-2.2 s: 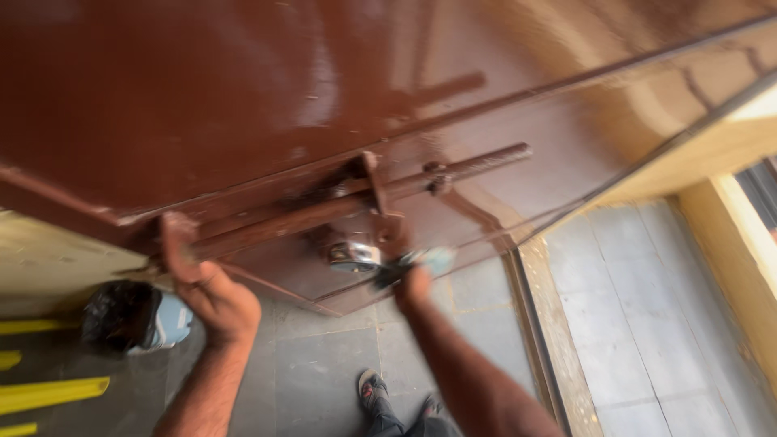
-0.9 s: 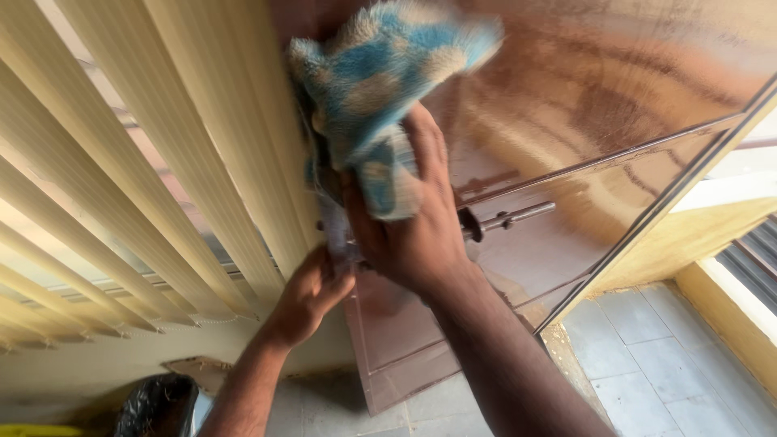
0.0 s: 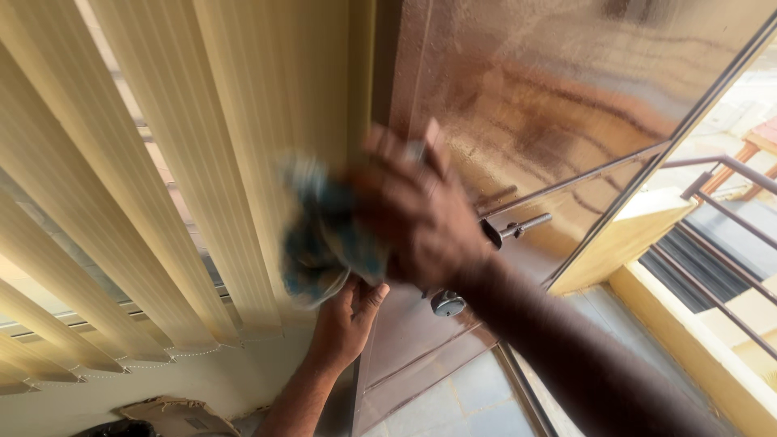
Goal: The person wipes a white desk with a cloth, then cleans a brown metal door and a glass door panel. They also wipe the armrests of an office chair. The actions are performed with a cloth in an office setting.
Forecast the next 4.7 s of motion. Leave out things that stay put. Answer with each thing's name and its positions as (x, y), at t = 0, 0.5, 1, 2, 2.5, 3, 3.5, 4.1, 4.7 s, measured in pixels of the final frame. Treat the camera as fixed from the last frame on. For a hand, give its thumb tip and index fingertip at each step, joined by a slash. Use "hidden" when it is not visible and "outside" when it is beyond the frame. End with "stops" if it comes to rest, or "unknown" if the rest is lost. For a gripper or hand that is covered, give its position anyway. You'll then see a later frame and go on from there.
blue and beige dotted cloth: (330, 231) (412, 64) (378, 280) (361, 341) (359, 336) (350, 393) outside (478, 427) (455, 394)
left hand: (380, 288)/(376, 285) (393, 291)/(390, 291) (338, 302)/(365, 291) (342, 340)/(356, 342) (333, 345)/(348, 344) (336, 381)/(347, 393) (376, 435)/outside (448, 390)/(439, 379) (401, 362)/(386, 336)
right hand: (351, 244)/(332, 210) (413, 85)/(451, 22) (353, 304)/(337, 296) (345, 379)/(357, 340) (336, 375)/(356, 333) (346, 415)/(353, 402) outside/(446, 436) (521, 436)/(524, 430) (483, 385)/(459, 379)

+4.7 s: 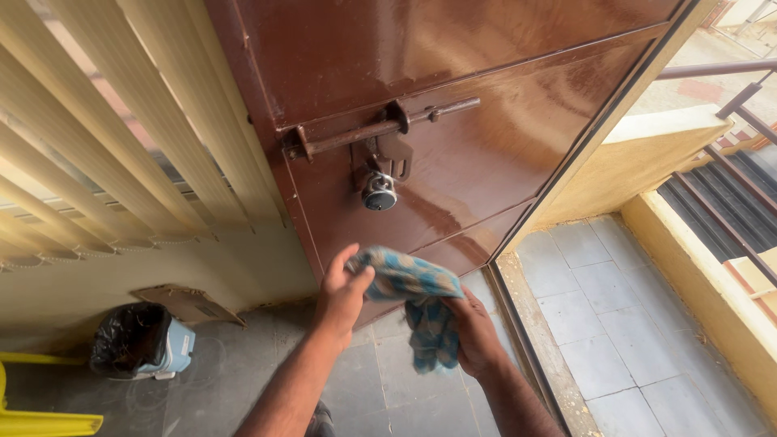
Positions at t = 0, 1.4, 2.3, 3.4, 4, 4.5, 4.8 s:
blue and beige dotted cloth: (419, 297) (398, 239) (385, 260) (379, 317) (444, 328) (507, 375) outside
round silver padlock: (379, 192) (375, 196) (382, 198) (386, 209) (377, 199) (377, 199) hidden
left hand: (369, 266)/(360, 245) (379, 249)/(379, 222) (375, 245)/(385, 226) (372, 250)/(384, 240) (400, 260)/(401, 266) (495, 338)/(484, 328) (578, 406)/(566, 405)
right hand: (445, 291)/(427, 286) (389, 257)/(410, 231) (387, 262)/(400, 246) (392, 300)/(385, 277) (460, 314)/(461, 295) (542, 394)/(540, 391) outside

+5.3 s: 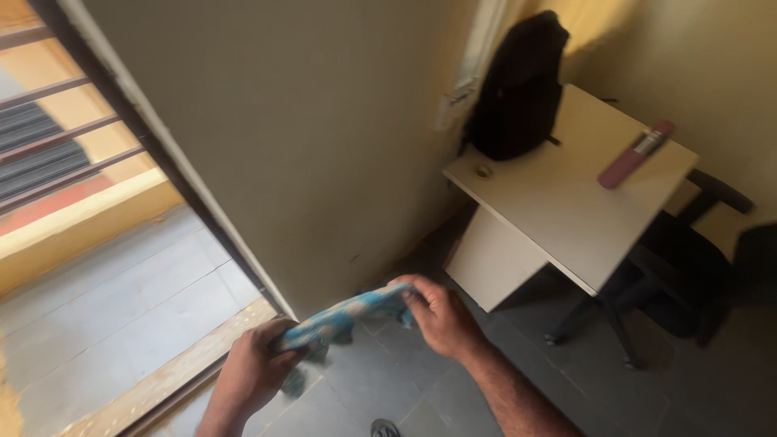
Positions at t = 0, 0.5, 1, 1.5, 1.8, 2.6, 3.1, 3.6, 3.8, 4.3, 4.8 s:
blue and beige dotted cloth: (344, 322) (452, 348) (560, 246) (511, 259) (501, 274) (532, 285) (549, 272) (561, 273) (547, 258) (511, 301) (530, 289)
pink and steel bottle: (635, 155) (635, 155) (635, 155) (635, 155) (635, 155) (637, 153) (606, 135) (511, 151) (511, 146) (506, 150) (513, 146)
left hand: (309, 348)/(301, 341) (406, 346)/(419, 308) (473, 220)/(485, 209) (479, 297)/(484, 256) (465, 295)/(461, 263) (601, 219)/(582, 170) (558, 201)/(538, 182) (467, 214)/(446, 193) (467, 209)/(442, 190) (466, 221)/(440, 204) (455, 250)/(422, 243)
right hand: (401, 291)/(391, 287) (520, 342)/(521, 333) (649, 279)/(641, 273) (532, 308)/(535, 297) (483, 298)/(510, 292) (500, 283)/(551, 272) (520, 273)/(567, 256) (535, 276)/(570, 250) (511, 257)/(542, 239) (502, 325)/(493, 284) (500, 304)/(512, 275)

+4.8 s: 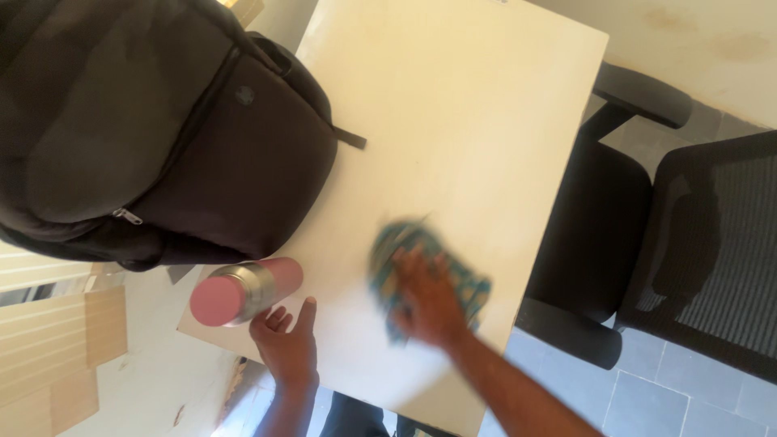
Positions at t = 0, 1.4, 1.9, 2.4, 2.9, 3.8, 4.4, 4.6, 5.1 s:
blue and beige dotted cloth: (425, 279) (428, 130) (489, 71) (497, 211) (465, 255) (446, 351) (411, 432) outside outside
left hand: (310, 301)/(267, 304) (375, 276)/(344, 245) (369, 280)/(338, 247) (360, 269)/(330, 237) (361, 249)/(331, 218) (347, 222)/(316, 192) (335, 183)/(302, 152) (390, 257)/(383, 232) outside
right hand: (396, 317)/(398, 272) (387, 130)/(411, 97) (474, 72)/(486, 37) (464, 225)/(498, 193) (452, 277)/(462, 234) (448, 352)/(468, 342) (422, 432)/(424, 426) outside outside

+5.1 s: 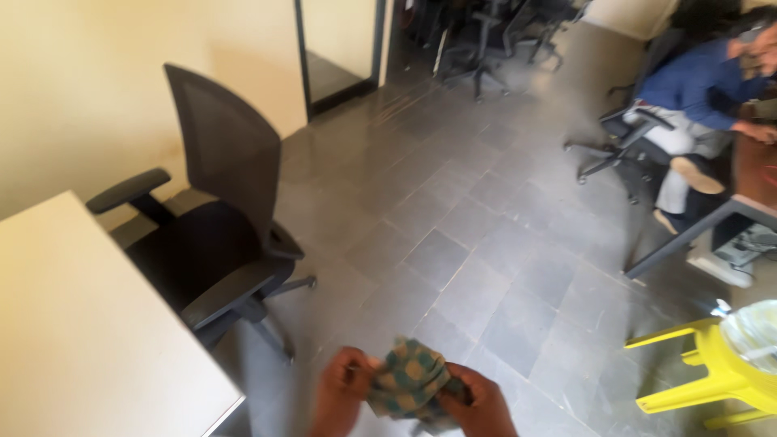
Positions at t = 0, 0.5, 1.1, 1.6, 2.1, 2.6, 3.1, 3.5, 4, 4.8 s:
blue and beige dotted cloth: (410, 382) (422, 337) (417, 231) (468, 179) (475, 139) (504, 80) (530, 74) (557, 41) (569, 23) (597, 8)
left hand: (369, 362)/(368, 363) (384, 341)/(371, 291) (412, 227)/(407, 226) (444, 172)/(443, 167) (463, 145)/(451, 143) (487, 80)/(487, 65) (537, 53)/(526, 57) (553, 43)/(550, 49) (577, 17)/(569, 17) outside
right hand: (441, 394)/(441, 366) (452, 336)/(445, 308) (474, 234)/(481, 211) (512, 180)/(500, 183) (489, 120)/(481, 109) (528, 76)/(520, 81) (567, 55)/(564, 55) (558, 25)/(555, 27) (599, 23)/(596, 32) (603, 15)/(599, 15)

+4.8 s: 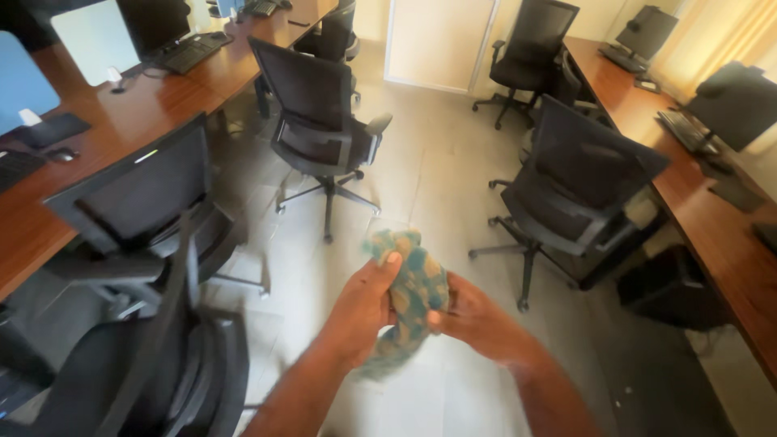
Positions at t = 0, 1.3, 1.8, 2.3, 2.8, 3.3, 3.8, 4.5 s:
blue and beige dotted cloth: (410, 297) (458, 126) (448, 87) (482, 78) (483, 17) (475, 0) outside outside
left hand: (393, 256)/(419, 256) (435, 121)/(438, 114) (434, 75)/(426, 80) (472, 68)/(477, 65) (452, 40)/(449, 38) (444, 20)/(441, 17) (452, 20)/(454, 9) outside
right hand: (431, 313)/(421, 285) (478, 126)/(468, 113) (483, 81)/(482, 79) (495, 82)/(486, 82) (504, 9)/(486, 7) outside outside outside

